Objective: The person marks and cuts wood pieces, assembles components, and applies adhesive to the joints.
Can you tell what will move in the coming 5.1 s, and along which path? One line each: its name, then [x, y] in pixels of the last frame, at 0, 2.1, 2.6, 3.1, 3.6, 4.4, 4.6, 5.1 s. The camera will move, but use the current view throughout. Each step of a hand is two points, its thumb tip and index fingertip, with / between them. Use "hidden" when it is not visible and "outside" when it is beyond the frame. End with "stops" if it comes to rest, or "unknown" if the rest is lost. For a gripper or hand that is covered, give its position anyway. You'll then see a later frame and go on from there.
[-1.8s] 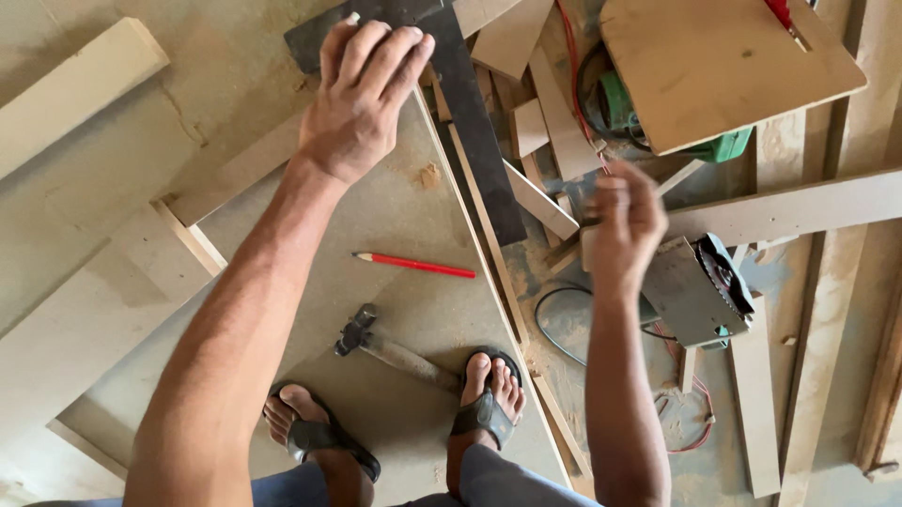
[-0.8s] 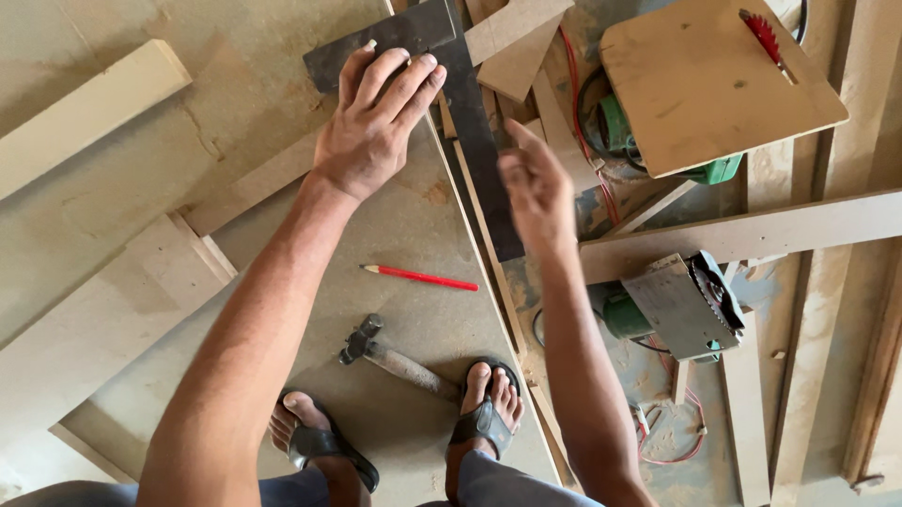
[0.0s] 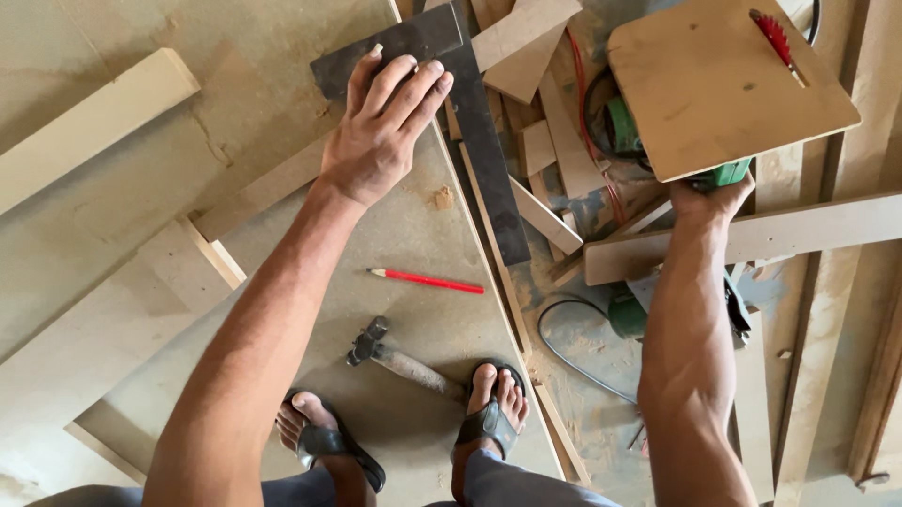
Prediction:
black metal try square: [464, 87] [470, 93] [460, 88] [466, 85] [426, 47] [286, 19] stops
green saw with wooden base plate and red blade: [722, 92] hidden [692, 104] [762, 118] [770, 237] stops
green circular saw with metal base: [648, 303] [648, 303] [648, 303] [648, 303] [648, 303] [648, 303] [688, 300] [652, 323]
narrow wooden strip: [296, 172] [296, 172] [296, 172] [296, 172] [296, 172] [395, 141] [384, 150] [366, 172]
left hand: [414, 110]/[446, 75] [462, 117]/[476, 69] [420, 111]/[448, 72] [396, 74]/[347, 6] [371, 143]/[314, 97] [395, 163]/[361, 142] [395, 170]/[362, 152] [446, 136]/[419, 103]

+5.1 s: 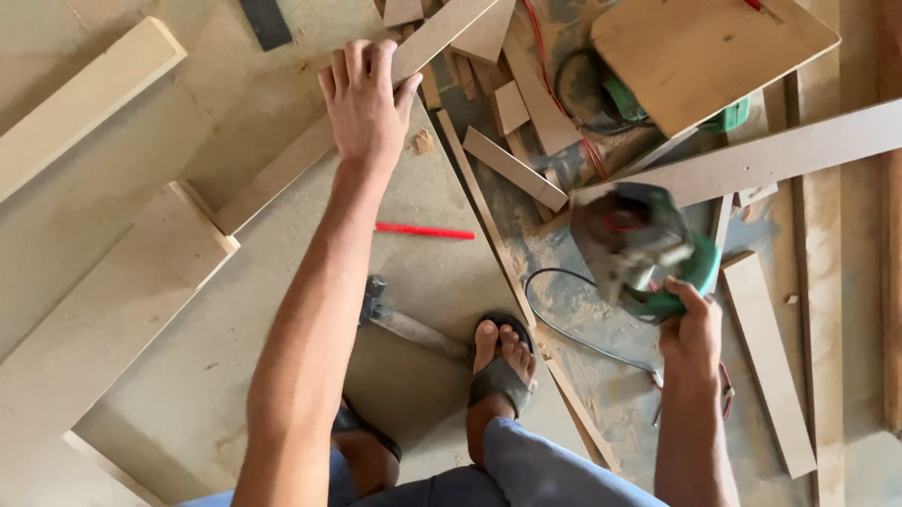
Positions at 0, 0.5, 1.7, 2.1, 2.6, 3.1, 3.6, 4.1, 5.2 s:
green circular saw with metal base: [643, 251] [616, 215] [540, 114] [543, 117] stops
narrow wooden strip: [345, 120] [380, 131] [351, 142] [354, 141] [354, 141] [354, 141] [353, 139] [353, 140] [346, 141]
left hand: [418, 81]/[388, 46] [433, 108]/[408, 77] [434, 103]/[405, 73] [437, 102]/[407, 73] [438, 104]/[409, 67] [440, 103]/[410, 65] [439, 103]/[410, 73] [440, 104]/[412, 87] [437, 104]/[411, 89]
right hand: [669, 285]/[671, 286] [685, 223]/[677, 213] [600, 58]/[588, 79] [602, 63]/[588, 78] [596, 56]/[587, 68] [594, 52]/[587, 65] [601, 61]/[588, 63] [601, 58]/[589, 61] [609, 61]/[599, 66]

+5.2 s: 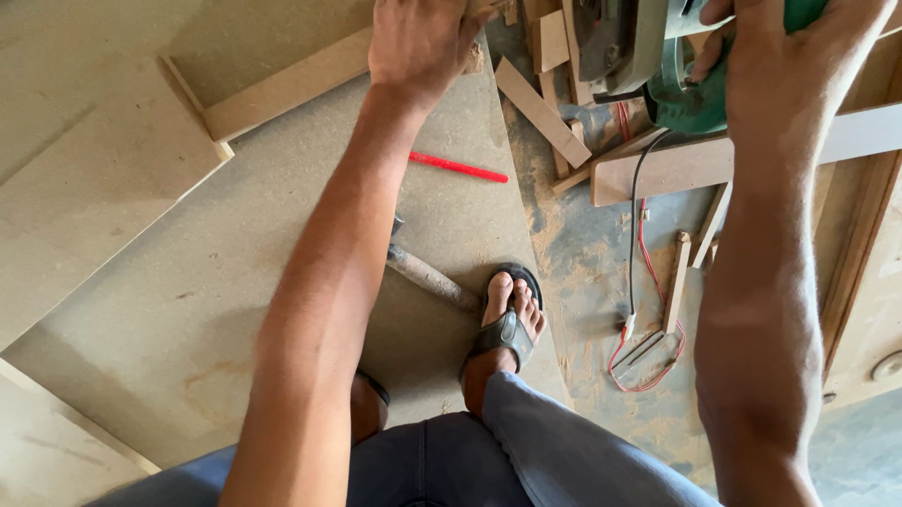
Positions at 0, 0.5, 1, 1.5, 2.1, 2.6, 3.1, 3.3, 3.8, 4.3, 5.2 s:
green circular saw with metal base: [676, 42] [677, 40] outside outside outside outside outside outside outside [754, 22] [635, 206]
narrow wooden strip: [375, 49] [374, 51] [386, 47] [382, 46] [378, 46] [376, 46] [376, 50] [377, 50] [377, 52] [376, 47] [391, 22]
left hand: [493, 19]/outside [493, 19]/outside [487, 17]/outside [492, 20]/outside [493, 18]/outside [490, 22]/outside [491, 21]/outside [492, 22]/outside [491, 21]/outside [475, 21]/outside [434, 37]/outside
right hand: outside outside outside outside outside outside outside outside outside [807, 16]/[785, 11] [669, 238]/[656, 233]

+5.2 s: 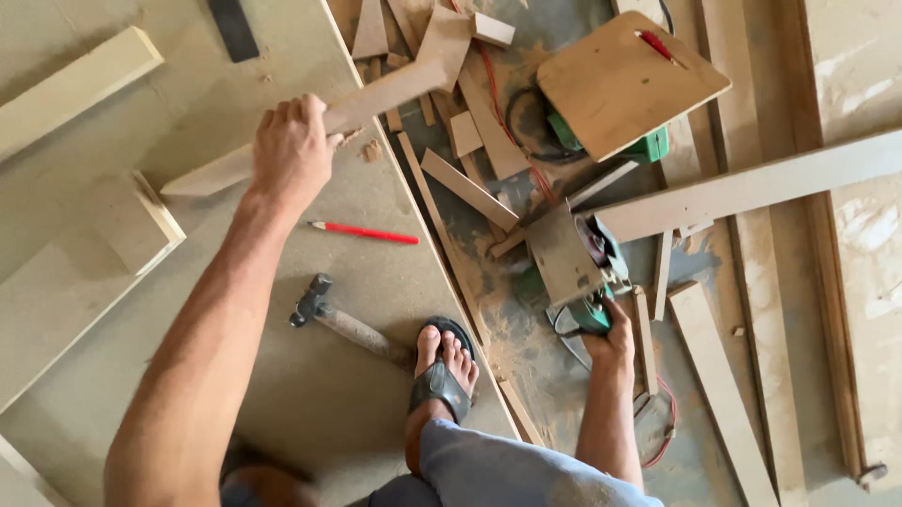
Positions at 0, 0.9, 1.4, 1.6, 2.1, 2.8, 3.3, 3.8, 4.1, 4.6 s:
narrow wooden strip: [303, 134] [2, 370] [28, 469] [16, 475] outside [2, 467] [19, 482] outside stops
left hand: [341, 141]/[318, 114] outside outside outside outside outside outside outside outside outside
right hand: [614, 292]/[602, 289] [405, 183]/[435, 160] outside outside outside outside outside outside outside outside

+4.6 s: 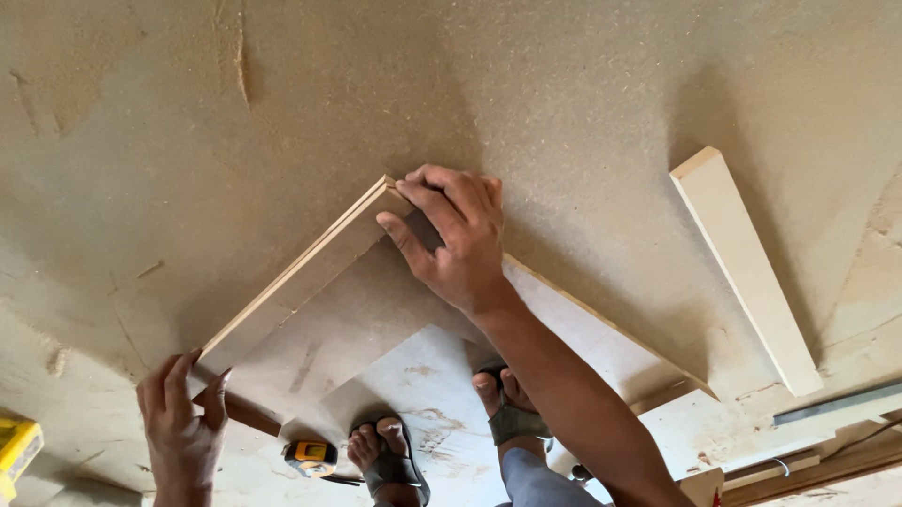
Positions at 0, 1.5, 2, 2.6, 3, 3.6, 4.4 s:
narrow wooden strip: [303, 275] [294, 283] [302, 250] [309, 248] [310, 250] [308, 192] [302, 396]
left hand: [222, 375]/[193, 351] [203, 387]/[172, 371] [214, 379]/[175, 373] [211, 387]/[170, 382] [208, 396]/[158, 390] [184, 359]/[118, 362] outside
right hand: [380, 219]/[398, 187] [376, 221]/[400, 194] [374, 223]/[400, 197] [388, 209]/[415, 196] [385, 212]/[413, 191] [421, 161]/[459, 84] [337, 380]/[332, 363]

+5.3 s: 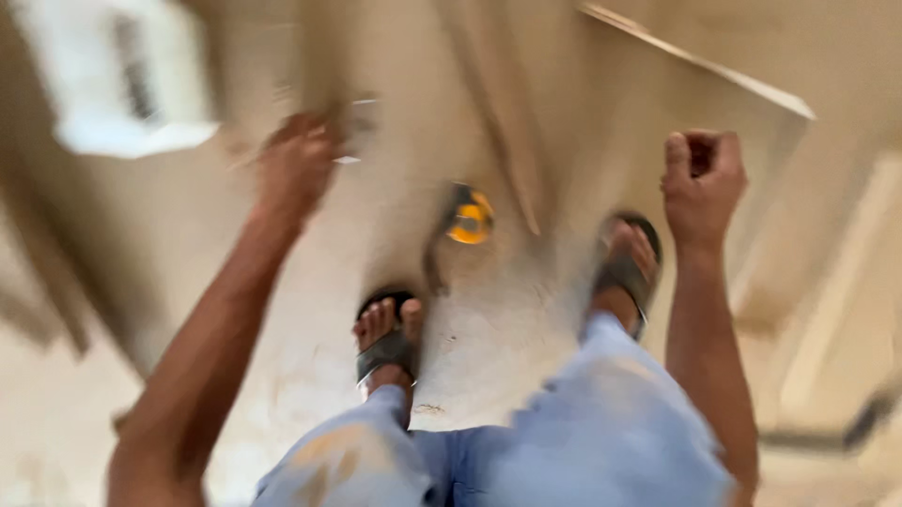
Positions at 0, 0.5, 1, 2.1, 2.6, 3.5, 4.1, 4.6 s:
narrow wooden strip: [493, 92] [493, 92] [493, 92] [500, 112] [484, 104] stops
ball-peen hammer: hidden [594, 411] [607, 233] [618, 149] [618, 149] [563, 28] outside outside
small metal nail: hidden hidden [413, 103] [501, 99] [436, 72] outside outside hidden
left hand: [328, 140]/[329, 135] [377, 105]/[385, 93] [411, 112]/[413, 100] [505, 96]/[505, 93] [437, 59]/[436, 40] outside outside outside
right hand: [671, 135]/[682, 145] [594, 396]/[610, 401] [592, 249]/[620, 237] [524, 147]/[523, 123] [527, 180]/[560, 149] [566, 68]/[558, 82] [572, 52]/[577, 34] [552, 52]/[573, 28]

